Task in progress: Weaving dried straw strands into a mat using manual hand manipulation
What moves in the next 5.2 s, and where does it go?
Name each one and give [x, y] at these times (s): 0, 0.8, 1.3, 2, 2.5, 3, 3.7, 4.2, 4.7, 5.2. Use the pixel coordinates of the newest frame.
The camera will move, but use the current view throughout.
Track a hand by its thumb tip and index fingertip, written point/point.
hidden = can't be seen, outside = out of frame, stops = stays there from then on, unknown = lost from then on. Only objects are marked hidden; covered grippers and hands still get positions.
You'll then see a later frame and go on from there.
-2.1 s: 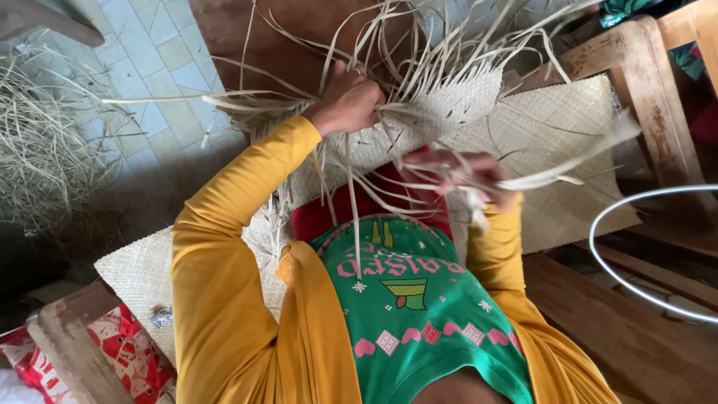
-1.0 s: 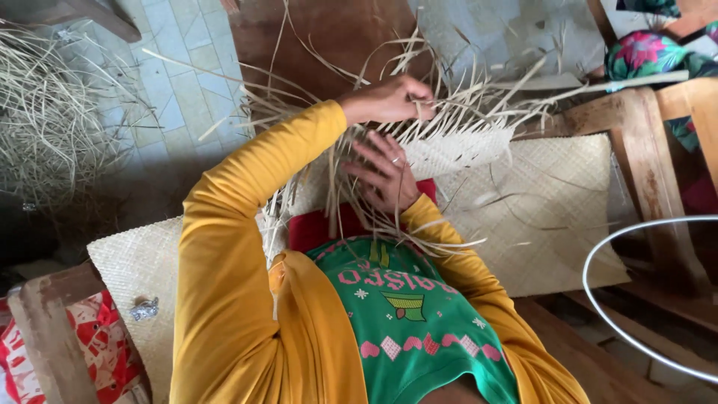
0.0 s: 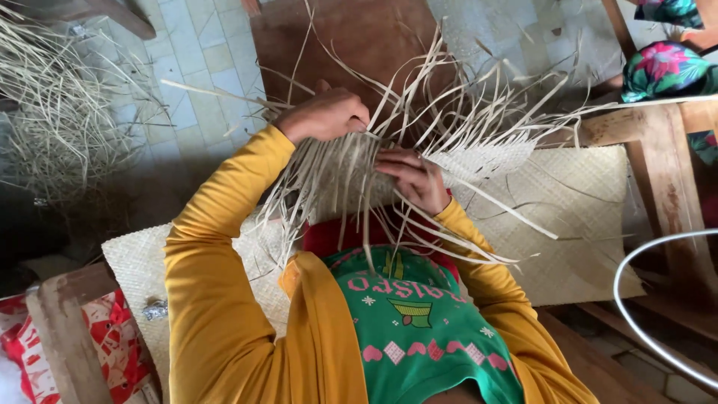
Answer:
partly woven straw mat with loose strands: [404, 168] [407, 167] [400, 166] [402, 166] [405, 165] [405, 165] [409, 164] [408, 162] [411, 168] [419, 169]
left hand: [364, 130]/[361, 134] [358, 125]/[351, 133] [351, 119]/[347, 137] [356, 123]/[345, 143] [356, 126]/[343, 139] [352, 124]/[348, 140] [361, 123]/[352, 138] [369, 124]/[350, 133] [376, 128]/[361, 138] [356, 128]/[360, 138]
right hand: [396, 174]/[374, 162] [376, 169]/[368, 160] [371, 123]/[374, 121] [370, 121]/[373, 120] [373, 121]/[380, 125] [374, 118]/[376, 120] [363, 152]/[362, 146] [374, 193]/[363, 180] [377, 153]/[371, 152] [393, 159]/[380, 166]

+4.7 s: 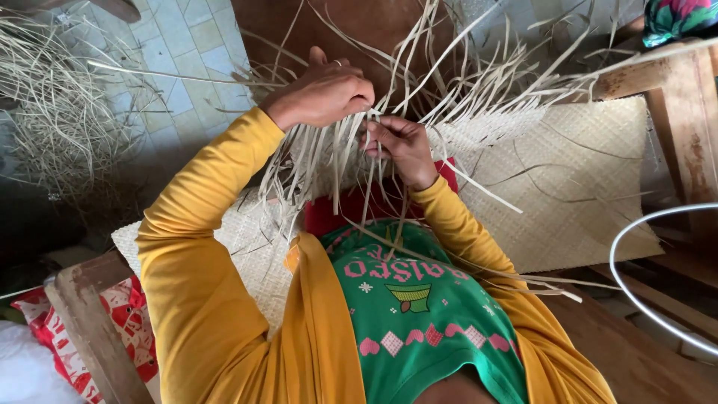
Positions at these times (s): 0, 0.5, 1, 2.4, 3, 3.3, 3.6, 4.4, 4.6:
left hand: [367, 100]/[350, 112] [345, 102]/[349, 112] [362, 121]/[350, 126] [380, 117]/[357, 124] [378, 117]/[357, 121] [372, 116]/[355, 125] [355, 109]/[350, 123] [371, 110]/[349, 119] [374, 107]/[352, 118]
right hand: [369, 127]/[363, 126] [384, 132]/[372, 140] [384, 125]/[376, 129] [369, 139]/[370, 137] [367, 142]/[372, 141] [366, 156]/[373, 145] [385, 130]/[382, 126] [366, 135]/[363, 131] [371, 134]/[372, 132]

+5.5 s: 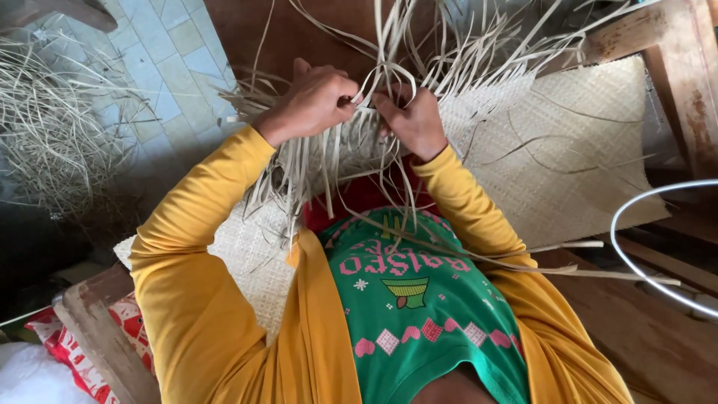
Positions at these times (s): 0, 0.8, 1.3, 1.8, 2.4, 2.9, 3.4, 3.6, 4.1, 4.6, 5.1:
left hand: [351, 111]/[332, 114] [358, 103]/[338, 111] [354, 96]/[351, 100] [360, 100]/[339, 112] [359, 108]/[333, 113] [358, 100]/[338, 109] [361, 100]/[351, 105] [365, 100]/[343, 105] [366, 99]/[349, 107] [357, 111]/[352, 118] [369, 89]/[375, 93]
right hand: [372, 99]/[370, 109] [352, 130]/[353, 129] [359, 122]/[353, 118] [356, 124]/[354, 139] [375, 97]/[373, 96] [360, 123]/[361, 118] [380, 117]/[381, 112] [371, 125]/[365, 123] [362, 126]/[365, 133] [390, 95]/[391, 99] [452, 90]/[367, 87]

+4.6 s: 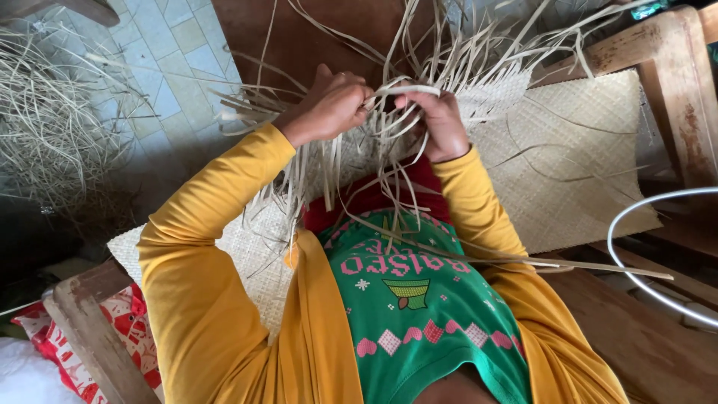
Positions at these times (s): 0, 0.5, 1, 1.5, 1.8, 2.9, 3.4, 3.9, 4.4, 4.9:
partly woven straw mat with loose strands: [399, 130] [403, 130] [411, 126] [414, 126] [410, 126] [420, 127] [424, 127] [422, 118] [416, 122] [406, 122]
left hand: [363, 111]/[358, 118] [377, 90]/[382, 94] [373, 90]/[382, 91] [392, 74]/[394, 61] [387, 34]/[397, 40] outside [399, 121]/[413, 101] [407, 85]/[402, 83] [408, 148]/[405, 139] [386, 159]/[396, 150]
right hand: [398, 96]/[398, 100] [460, 92]/[376, 86] [355, 195]/[351, 117] [347, 200]/[321, 135] [339, 196]/[318, 141] [352, 206]/[341, 178] [366, 191]/[346, 181] [404, 161]/[400, 148] [423, 102]/[414, 89] [429, 89]/[435, 81]

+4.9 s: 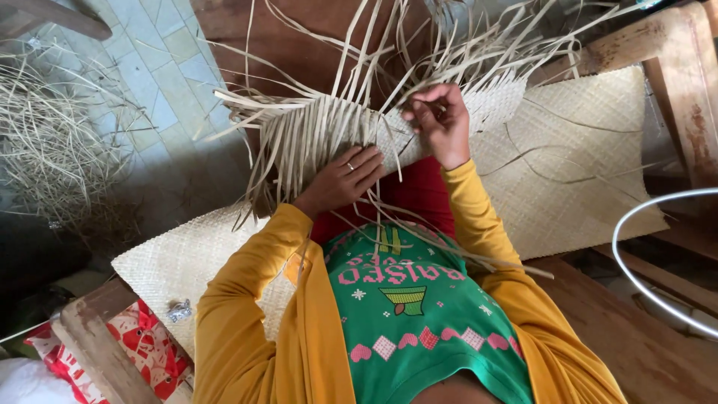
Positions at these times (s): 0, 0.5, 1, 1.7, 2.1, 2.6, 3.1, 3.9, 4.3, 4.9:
partly woven straw mat with loose strands: [395, 137] [392, 137] [393, 139] [395, 138] [394, 127] [388, 125] [382, 125] [378, 125] stops
left hand: [376, 175]/[385, 166] [377, 174]/[381, 164] [378, 190]/[377, 184] [340, 111]/[328, 116] [334, 103]/[317, 108] [317, 89]/[312, 101] [318, 92]/[315, 78] [342, 150]/[340, 131] [344, 137]/[345, 109] [333, 150]/[326, 123]
right hand: [417, 103]/[423, 94] [391, 118]/[395, 108] [387, 140]/[383, 134] [386, 135]/[387, 127] [380, 134]/[380, 128] [351, 159]/[350, 135] stops

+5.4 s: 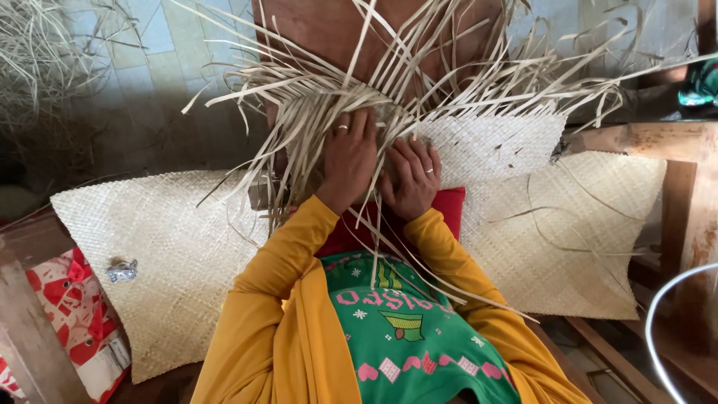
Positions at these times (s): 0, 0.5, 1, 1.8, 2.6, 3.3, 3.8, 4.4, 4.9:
partly woven straw mat with loose strands: [415, 150] [416, 150] [425, 149] [434, 167] [439, 165] [439, 169] [441, 187] [448, 182] [448, 180]
left hand: [371, 135]/[369, 114] [368, 155]/[392, 126] [366, 133]/[389, 121] [433, 110]/[414, 123] [440, 120]/[451, 120] [424, 115]/[415, 128] [439, 167]/[431, 161] [437, 164]/[429, 159] [466, 187]/[468, 173]
right hand: [380, 170]/[388, 150] [382, 171]/[389, 150] [384, 173]/[390, 155] [414, 176]/[421, 154] [420, 196]/[408, 181] [439, 196]/[428, 184] [451, 203]/[442, 197] [453, 185]/[458, 174] [443, 178]/[451, 185]

